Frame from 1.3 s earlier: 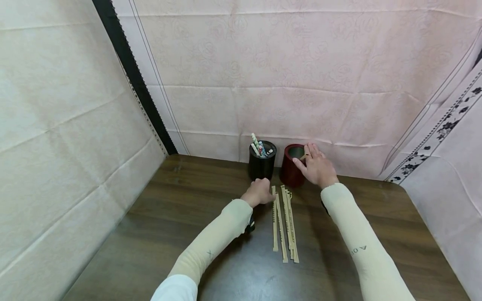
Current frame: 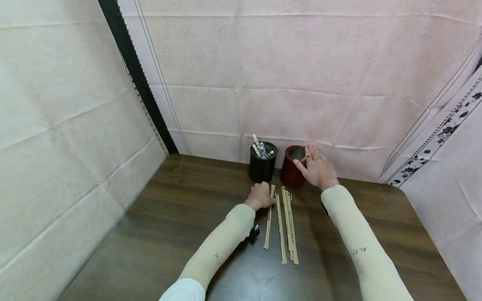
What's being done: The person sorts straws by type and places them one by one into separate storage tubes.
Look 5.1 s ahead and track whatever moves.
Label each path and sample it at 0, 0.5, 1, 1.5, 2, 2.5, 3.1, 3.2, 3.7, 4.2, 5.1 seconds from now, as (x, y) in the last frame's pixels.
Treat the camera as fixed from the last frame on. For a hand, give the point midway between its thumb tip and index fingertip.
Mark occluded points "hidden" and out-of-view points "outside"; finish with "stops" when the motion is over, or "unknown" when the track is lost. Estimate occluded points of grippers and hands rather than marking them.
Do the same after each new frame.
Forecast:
paper-wrapped straw: (270, 217) (268, 210) (267, 198) (271, 176) (282, 142) (289, 122) (294, 141) (294, 144) hidden hidden hidden
left hand: (270, 199) (269, 193) (267, 183) (270, 160) (279, 125) (286, 112) (290, 127) (290, 129) (289, 138) (283, 139) (278, 174)

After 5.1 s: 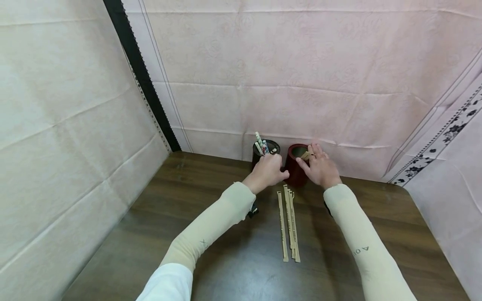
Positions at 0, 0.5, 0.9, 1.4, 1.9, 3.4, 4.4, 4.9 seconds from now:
paper-wrapped straw: (282, 227) (282, 227) (282, 227) (282, 226) (281, 226) (274, 181) (291, 123) (294, 133)
left hand: (281, 173) (279, 192) (278, 203) (279, 205) (279, 206) (274, 163) (288, 110) (291, 117)

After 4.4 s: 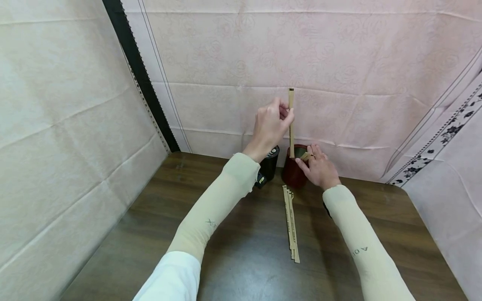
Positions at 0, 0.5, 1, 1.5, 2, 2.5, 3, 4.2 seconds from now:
paper-wrapped straw: (291, 124) (294, 134) (294, 146) hidden hidden hidden hidden hidden
left hand: (289, 110) (291, 118) (291, 132) (291, 138) (285, 160) (281, 184) (281, 197) (285, 203)

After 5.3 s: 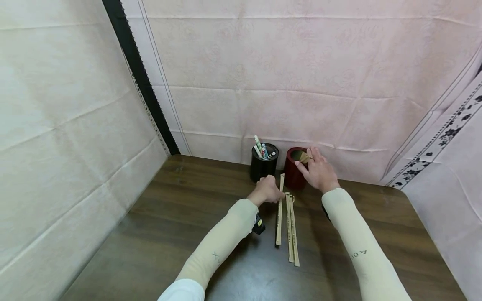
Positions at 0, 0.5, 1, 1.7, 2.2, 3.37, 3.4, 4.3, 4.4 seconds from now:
paper-wrapped straw: (280, 210) (279, 193) (282, 160) (293, 121) (295, 136) hidden hidden hidden hidden
left hand: (279, 197) (277, 182) (280, 148) (289, 114) (291, 125) (289, 161) (290, 163) (283, 196) (283, 198)

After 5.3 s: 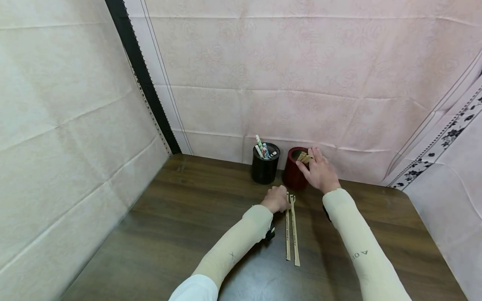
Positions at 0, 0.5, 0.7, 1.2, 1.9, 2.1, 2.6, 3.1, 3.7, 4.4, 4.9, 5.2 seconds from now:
paper-wrapped straw: (288, 226) (287, 225) (285, 224) (280, 217) (278, 196) (278, 187) (283, 167) (287, 132) (297, 140) hidden hidden hidden
left hand: (286, 206) (286, 206) (285, 205) (281, 195) (280, 174) (281, 167) (282, 148) (285, 117) (293, 124) (291, 135) (289, 155) (291, 171)

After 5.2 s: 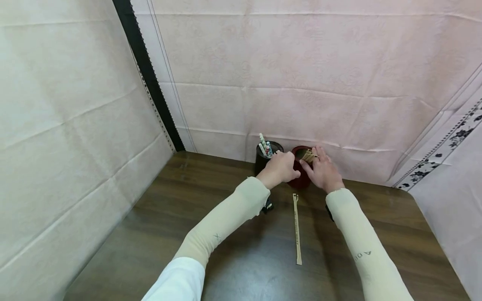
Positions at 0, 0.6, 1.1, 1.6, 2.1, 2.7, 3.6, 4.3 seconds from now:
paper-wrapped straw: (297, 229) (297, 229) (297, 229) (297, 229) (295, 228) (292, 224) (287, 199) (290, 157)
left hand: (294, 170) (290, 192) (292, 207) (294, 207) (293, 206) (291, 202) (289, 177) (288, 136)

